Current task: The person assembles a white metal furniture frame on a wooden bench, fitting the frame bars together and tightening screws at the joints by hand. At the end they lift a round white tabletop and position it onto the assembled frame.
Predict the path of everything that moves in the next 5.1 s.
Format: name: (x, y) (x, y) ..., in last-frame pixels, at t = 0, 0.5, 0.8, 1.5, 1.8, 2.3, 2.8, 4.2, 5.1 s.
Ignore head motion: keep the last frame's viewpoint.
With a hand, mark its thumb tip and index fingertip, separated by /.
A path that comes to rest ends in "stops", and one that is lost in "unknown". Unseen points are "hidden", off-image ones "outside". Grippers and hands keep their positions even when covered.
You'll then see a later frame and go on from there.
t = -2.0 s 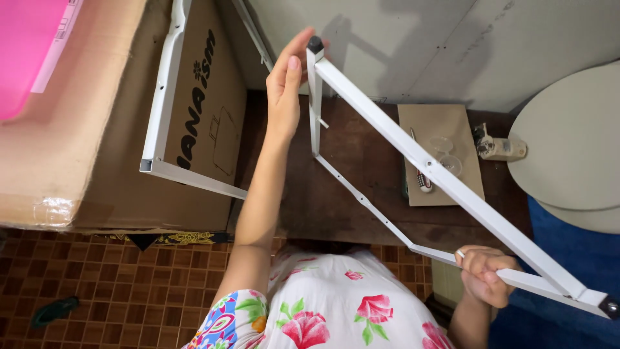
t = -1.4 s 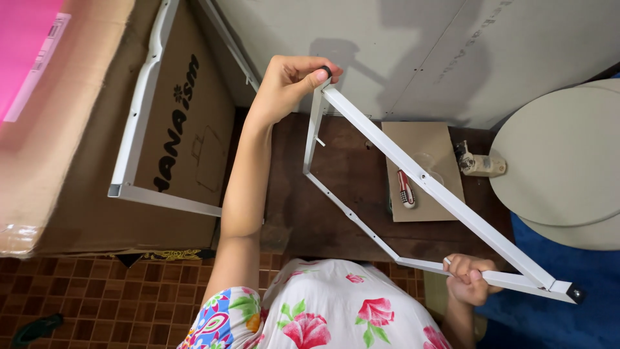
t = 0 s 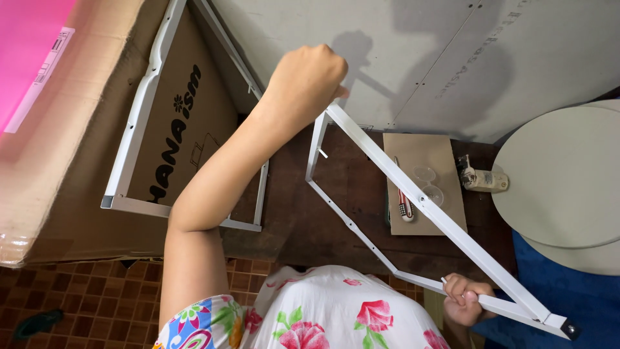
white metal rectangular frame: (421, 199) (415, 197) (415, 196) (411, 197) (408, 196) (410, 195) (413, 194) (406, 196) (405, 195)
left hand: (338, 93)/(322, 84) (327, 91)/(323, 87) (323, 103)/(335, 90) (337, 92)/(322, 80) (327, 97)/(328, 88) (324, 96)/(333, 89) (322, 96)/(342, 91) (328, 99)/(341, 81) (332, 95)/(324, 85)

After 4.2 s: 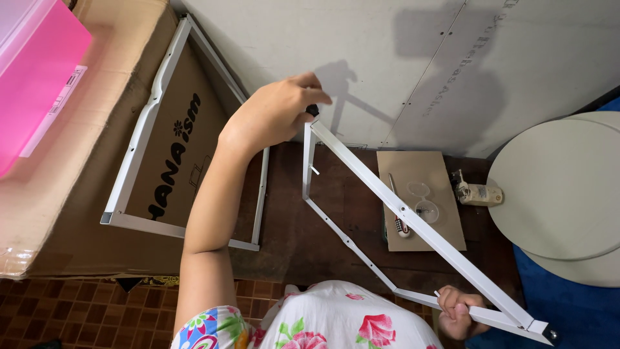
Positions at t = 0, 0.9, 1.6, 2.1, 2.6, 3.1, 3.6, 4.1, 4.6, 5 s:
white metal rectangular frame: (402, 208) (401, 207) (397, 211) (396, 212) (399, 209) (373, 229) (374, 239) (376, 240) (383, 230) (384, 230)
black screw-in foot: (312, 110) (310, 105) (307, 105) (304, 105) (306, 96) (393, 187) (401, 207) (397, 205) (427, 206) hidden
left hand: (315, 117)/(327, 101) (320, 113)/(313, 104) (319, 105)/(304, 100) (319, 108)/(295, 106) (316, 102)/(305, 92) (395, 201)/(396, 185) (397, 219)/(408, 208) (400, 219)/(417, 187) (413, 200)/(417, 177) (417, 203)/(418, 178)
right hand: (461, 304)/(458, 306) (458, 303)/(455, 304) (453, 305)/(452, 308) (454, 307)/(453, 309) (456, 304)/(454, 306) (450, 324)/(433, 310) (436, 223)/(418, 211) (406, 209)/(401, 190) (428, 204)/(424, 199) (416, 205)/(421, 205)

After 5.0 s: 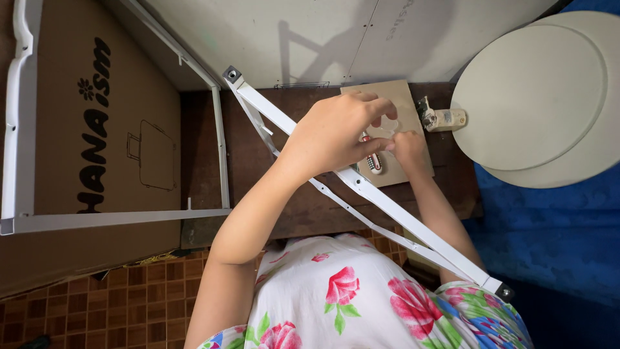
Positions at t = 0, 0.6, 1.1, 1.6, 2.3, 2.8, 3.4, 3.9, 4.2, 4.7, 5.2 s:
white metal rectangular frame: (356, 181) (356, 186) (354, 188) (351, 191) (313, 231) (293, 234) (306, 25) outside outside outside outside
white metal rectangular frame: (23, 53) (23, 53) (23, 53) (23, 53) (27, 135) (42, 124) (14, 174) (61, 211) (75, 204) (95, 192) (107, 192)
left hand: (390, 146)/(388, 116) (394, 137)/(397, 113) (406, 114)/(400, 104) (210, 215)/(205, 217) (120, 237)/(117, 197) (129, 231)/(156, 213) (125, 336)/(157, 314) outside/(172, 340) outside/(180, 342) outside/(186, 335) outside/(185, 334)
right hand: (390, 146)/(395, 145) (424, 148)/(414, 140) (540, 271)/(524, 258) (526, 254)/(527, 259) (500, 262)/(508, 241) (529, 264)/(513, 226) (500, 85)/(475, 104) outside outside outside outside

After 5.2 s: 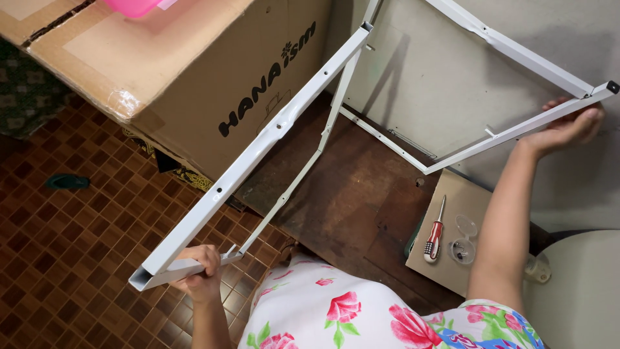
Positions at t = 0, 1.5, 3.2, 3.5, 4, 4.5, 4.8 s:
white metal rectangular frame: (483, 30) (472, 23) stops
white metal rectangular frame: (279, 127) (361, 175) (508, 235) (521, 295) (472, 220) (443, 189) (432, 193)
black screw-in foot: hidden hidden hidden (503, 114) (454, 74) (433, 47) hidden
left hand: (191, 285)/(207, 263) (196, 237)/(230, 234) (324, 220)/(329, 215) (331, 223)/(336, 215) (326, 222)/(331, 216) (360, 142)/(367, 120) (432, 94)/(426, 44)
right hand: (600, 110)/(587, 98) (435, 213)/(423, 201) outside (472, 139)/(473, 144) (432, 95)/(438, 99) (416, 46)/(437, 50) (434, 40)/(451, 56)

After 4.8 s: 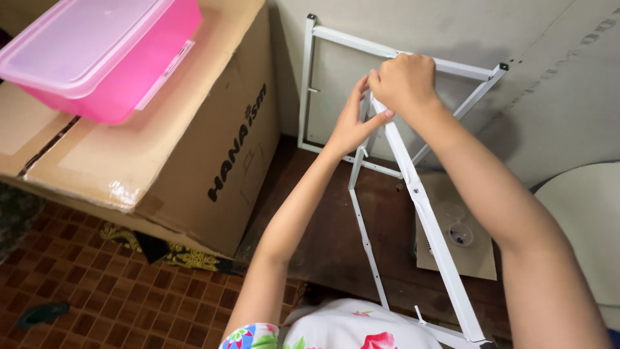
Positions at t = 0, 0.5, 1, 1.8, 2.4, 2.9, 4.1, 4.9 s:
white metal rectangular frame: (417, 191) (423, 190) (424, 191) (428, 191) (429, 189) (436, 190) (430, 188) (443, 192)
left hand: (389, 113)/(371, 77) (394, 110)/(391, 102) (394, 110)/(389, 104) (400, 109)/(394, 105) (398, 109)/(394, 102) (402, 109)/(394, 106) (397, 108)/(393, 103) (395, 89)/(404, 85)
right hand: (375, 72)/(392, 81) (381, 70)/(392, 81) (379, 74)/(394, 84) (386, 72)/(401, 85) (387, 77)/(403, 83) (390, 73)/(401, 83) (440, 159)/(436, 139) (463, 198)/(443, 206)

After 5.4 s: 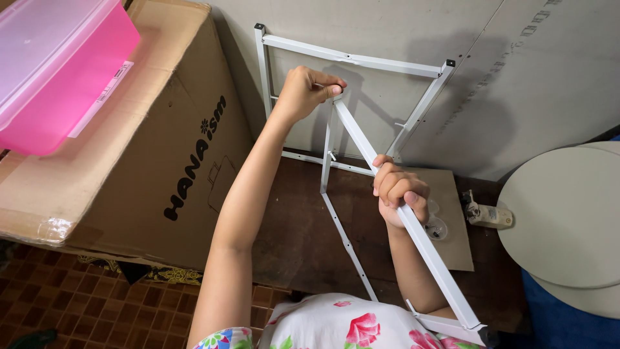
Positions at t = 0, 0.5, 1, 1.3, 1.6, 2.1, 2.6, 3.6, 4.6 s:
left hand: (342, 88)/(343, 80) (336, 90)/(334, 82) (348, 92)/(332, 88) (343, 89)/(320, 85) (343, 85)/(324, 91) (328, 87)/(320, 96) (326, 91)/(345, 81) (339, 90)/(313, 97) (332, 94)/(314, 99)
right hand: (409, 194)/(396, 205) (410, 196)/(396, 206) (418, 196)/(403, 205) (414, 198)/(400, 207) (414, 198)/(399, 206) (407, 193)/(393, 203) (411, 200)/(397, 209) (413, 204)/(398, 213) (415, 208)/(399, 216)

